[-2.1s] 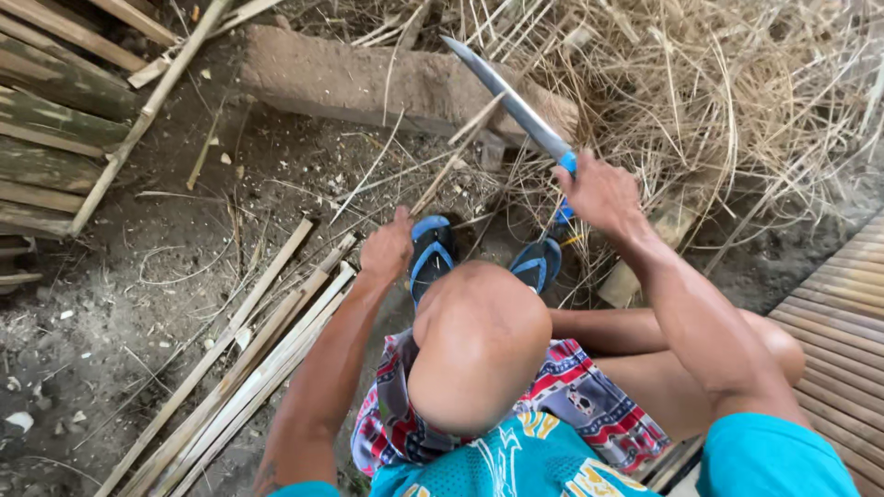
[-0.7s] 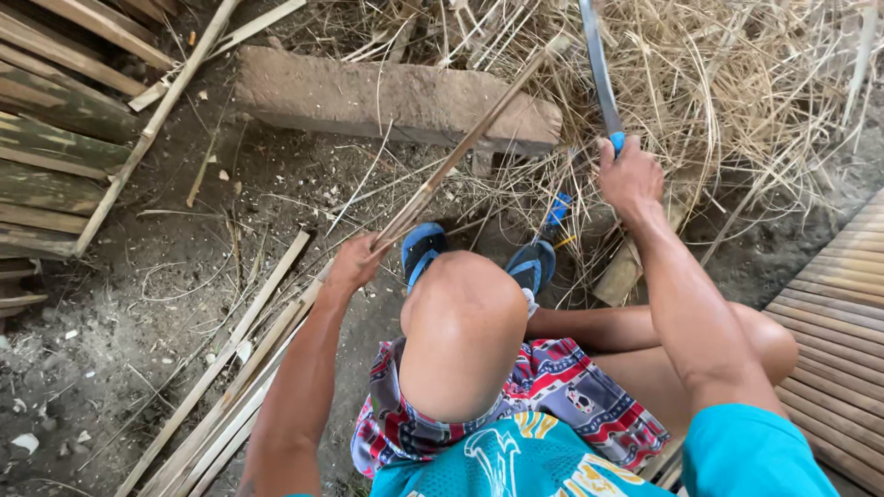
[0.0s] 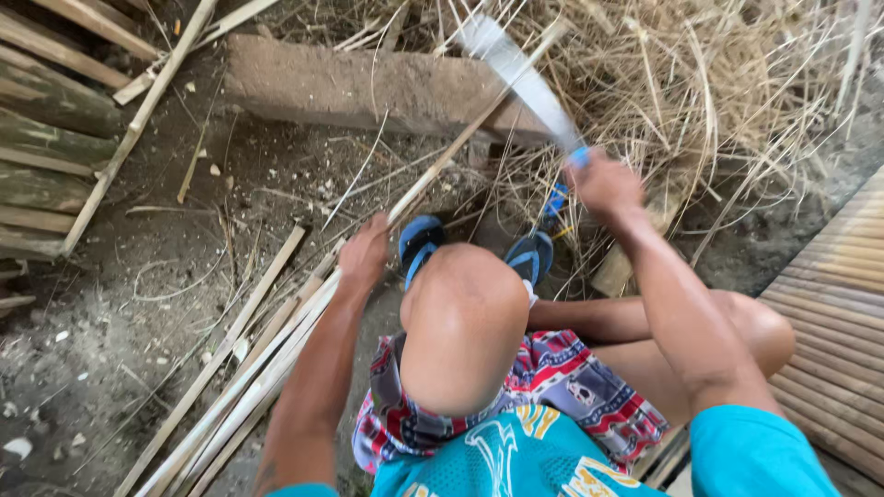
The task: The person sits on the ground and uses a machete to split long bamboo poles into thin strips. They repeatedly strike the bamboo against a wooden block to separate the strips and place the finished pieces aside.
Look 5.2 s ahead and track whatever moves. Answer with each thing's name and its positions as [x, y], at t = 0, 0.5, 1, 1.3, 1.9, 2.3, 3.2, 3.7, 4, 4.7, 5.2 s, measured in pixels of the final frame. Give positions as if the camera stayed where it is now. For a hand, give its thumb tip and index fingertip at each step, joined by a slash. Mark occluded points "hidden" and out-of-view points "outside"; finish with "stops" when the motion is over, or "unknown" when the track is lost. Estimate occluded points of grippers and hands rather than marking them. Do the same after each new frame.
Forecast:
machete with blue handle: [539, 99] [479, 144] [496, 141] [552, 89] [530, 86] [508, 90] [491, 102] [493, 81] [505, 72] [489, 126] [521, 122]
long thin bamboo strip: [370, 242] [401, 217] [378, 237] [359, 249] [341, 254] [333, 260] [312, 270] [314, 269] [273, 242] [274, 56] [369, 86]
left hand: [381, 224]/[383, 228] [413, 210]/[408, 209] [392, 237]/[388, 228] [376, 239]/[371, 235] [415, 195]/[425, 205] [398, 203]/[404, 203] [397, 72]/[390, 55] [383, 172]/[404, 178] [376, 157]/[361, 140] [388, 88]/[385, 70] [383, 154]/[366, 146]
right hand: [566, 162]/[595, 165] [504, 209]/[528, 208] [528, 195]/[552, 194] [577, 141]/[590, 163] [557, 148]/[583, 138] [542, 156]/[562, 145] [517, 163]/[538, 158] [526, 156]/[552, 147] [536, 143]/[555, 133] [510, 198]/[527, 190] [517, 191]/[535, 190]

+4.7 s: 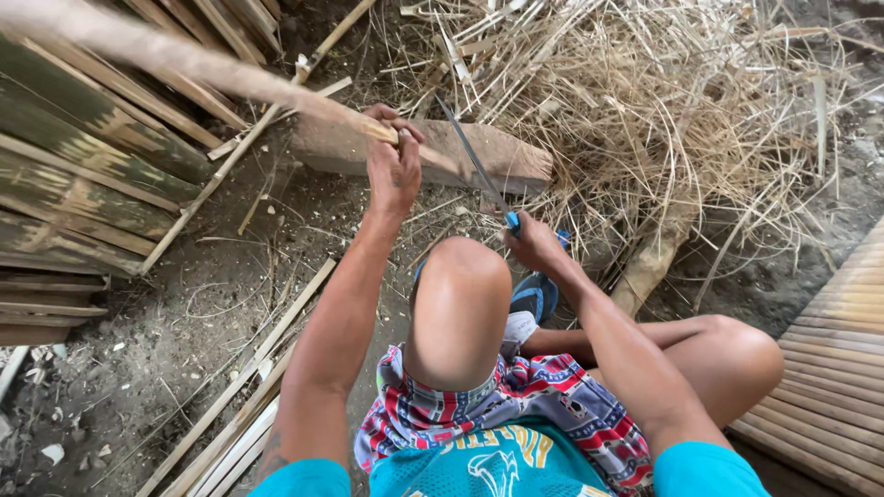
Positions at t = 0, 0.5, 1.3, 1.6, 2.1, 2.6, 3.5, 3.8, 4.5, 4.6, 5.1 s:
machete with blue handle: [483, 175] [510, 173] [523, 168] [486, 194] [479, 189] [552, 138] [484, 188] [459, 205] [452, 218] [445, 228] [475, 173]
long thin bamboo strip: [325, 108] [390, 140] [451, 202] [433, 249] [408, 261] [389, 272] [401, 256] [406, 261] [422, 245] [419, 244] [425, 225]
left hand: [403, 134]/[401, 121] [396, 189]/[384, 182] [442, 229]/[433, 214] [422, 258]/[428, 263] [403, 261]/[400, 264] [383, 280]/[379, 276] [405, 257]/[396, 248] [402, 263]/[394, 264] [415, 248]/[416, 254] [410, 251]/[409, 255] [437, 220]/[438, 216]
right hand: [501, 234]/[517, 228] [508, 228]/[524, 229] [522, 224]/[535, 223] [515, 234]/[532, 235] [513, 226]/[537, 226] [566, 177]/[585, 192] [520, 229]/[540, 236] [492, 246]/[514, 245] [490, 251]/[513, 248] [494, 245]/[518, 240] [508, 211]/[529, 215]

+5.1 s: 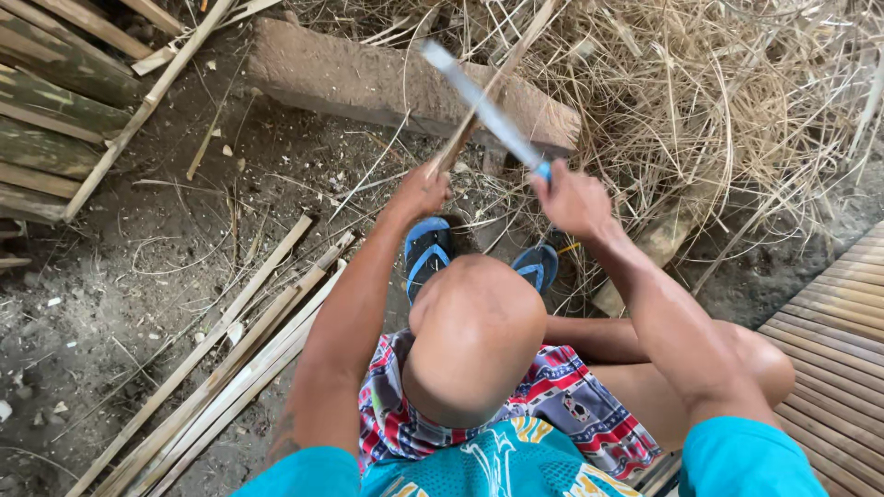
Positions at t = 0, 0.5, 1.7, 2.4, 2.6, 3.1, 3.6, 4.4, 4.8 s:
machete with blue handle: [499, 123] [528, 101] [461, 151] [527, 113] [437, 227] [570, 103] [503, 150] [573, 88] [477, 176]
long thin bamboo strip: [431, 177] [429, 175] [385, 221] [377, 236] [401, 222] [380, 231] [388, 224] [367, 257] [451, 180]
left hand: [447, 177]/[447, 169] [443, 178]/[432, 167] [388, 228]/[378, 223] [379, 243]/[368, 242] [396, 233]/[392, 235] [379, 241]/[372, 240] [377, 236]/[388, 214] [403, 234]/[403, 213] [459, 186]/[450, 188]
right hand: [535, 176]/[558, 180] [557, 155]/[581, 164] [505, 190]/[529, 184] [556, 166]/[578, 173] [486, 254]/[507, 236] [587, 161]/[610, 172] [549, 195]/[571, 201] [592, 157]/[611, 168] [536, 217]/[556, 214]

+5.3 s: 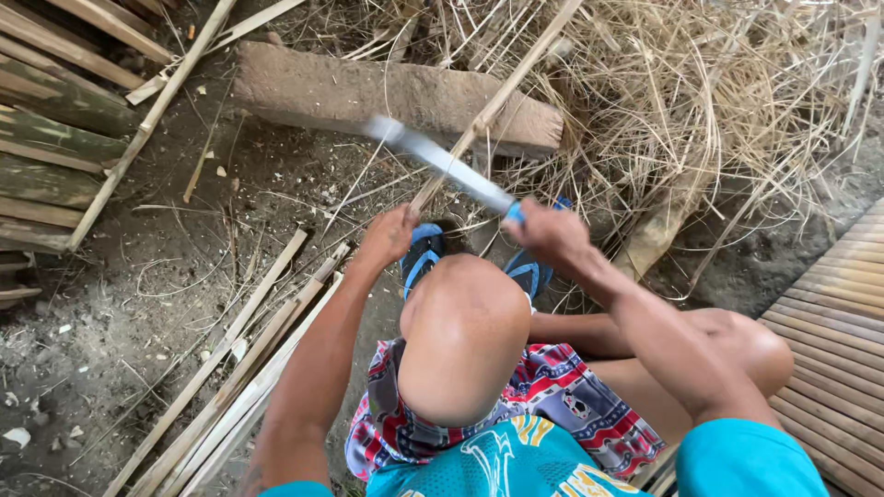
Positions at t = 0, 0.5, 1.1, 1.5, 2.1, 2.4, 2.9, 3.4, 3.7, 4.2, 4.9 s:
machete with blue handle: [460, 173] [602, 80] [458, 160] [514, 115] [573, 92] [561, 86] [589, 76] [538, 107] [520, 107] [485, 158] [477, 149]
long thin bamboo strip: [412, 210] [366, 255] [399, 215] [393, 231] [383, 243] [449, 167] [378, 233] [391, 226] [434, 174] [381, 222] [402, 219]
left hand: [410, 212]/[410, 222] [372, 249]/[368, 246] [399, 228]/[389, 230] [400, 230]/[395, 230] [399, 238]/[393, 237] [461, 168]/[460, 172] [381, 233]/[376, 232] [392, 238]/[382, 224] [453, 164]/[449, 143] [380, 221]/[377, 232] [409, 221]/[406, 228]
right hand: [512, 221]/[532, 222] [604, 137]/[617, 159] [503, 214]/[527, 206] [551, 170]/[577, 173] [583, 151]/[604, 163] [580, 147]/[601, 159] [597, 134]/[614, 152] [566, 161]/[592, 168] [549, 172]/[570, 179] [548, 187]/[570, 194] [522, 202]/[544, 206]

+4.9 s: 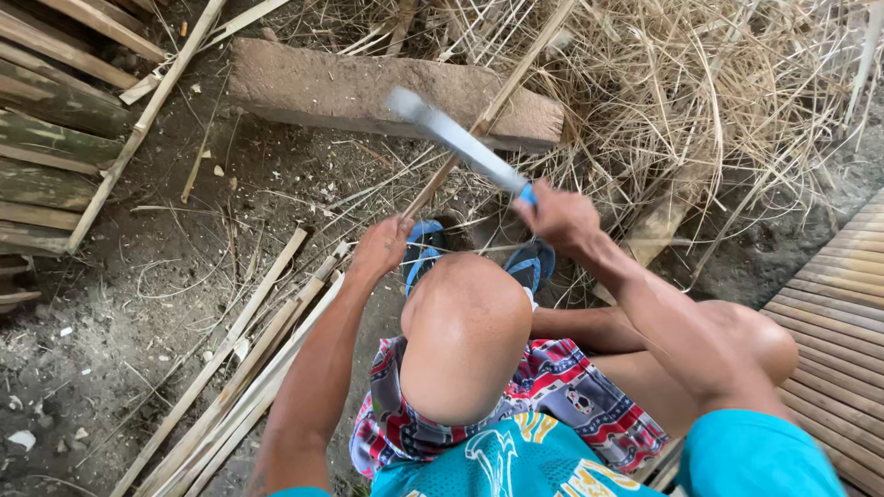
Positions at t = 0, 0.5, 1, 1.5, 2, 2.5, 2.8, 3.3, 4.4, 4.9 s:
machete with blue handle: [474, 152] [449, 210] [547, 92] [521, 113] [495, 123] [516, 115] [483, 137] [499, 120] [492, 135] [525, 101]
long thin bamboo strip: [401, 224] [398, 220] [386, 246] [394, 224] [404, 228] [395, 238] [384, 228] [402, 217] [425, 176] [396, 199]
left hand: [407, 225]/[405, 232] [392, 229]/[391, 221] [395, 249]/[388, 231] [394, 232]/[397, 209] [404, 231]/[403, 222] [399, 248]/[390, 229] [390, 228]/[386, 216] [405, 220]/[401, 215] [432, 176]/[429, 171] [415, 190]/[392, 171]
right hand: [520, 205]/[542, 208] [504, 226]/[527, 221] [572, 158]/[594, 167] [558, 164]/[584, 164] [523, 194]/[548, 193] [552, 172]/[574, 182] [514, 202]/[536, 202] [537, 182]/[561, 182] [535, 185]/[560, 187] [554, 164]/[576, 165]

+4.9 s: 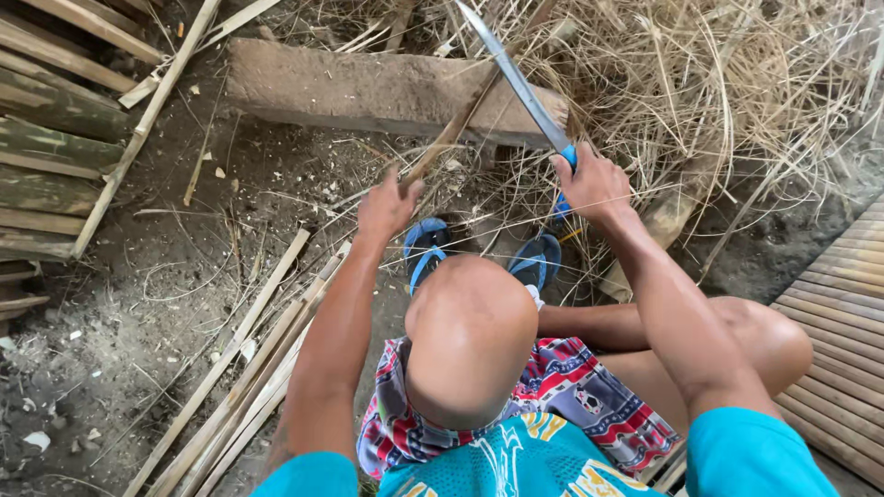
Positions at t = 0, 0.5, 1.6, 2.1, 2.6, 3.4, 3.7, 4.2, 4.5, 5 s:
machete with blue handle: [526, 94] [583, 70] [463, 154] [579, 68] [451, 182] [517, 97] [532, 91] [594, 64] [460, 163] [517, 107]
long thin bamboo strip: [398, 196] [371, 227] [401, 219] [383, 245] [406, 213] [410, 213] [429, 196] [385, 247] [404, 226] [384, 242]
left hand: [417, 187]/[393, 167] [383, 222]/[381, 205] [408, 220]/[402, 228] [392, 246]/[388, 246] [402, 224]/[399, 219] [418, 212]/[412, 207] [437, 206]/[432, 174] [397, 244]/[397, 241] [408, 221]/[412, 237] [398, 226]/[403, 238]
right hand: [556, 158]/[580, 159] [596, 128]/[621, 136] [513, 203]/[538, 200] [589, 136]/[606, 151] [503, 217]/[525, 209] [555, 157]/[578, 165] [560, 151]/[585, 157] [601, 128]/[618, 144] [507, 218]/[529, 206] [549, 162]/[573, 165]

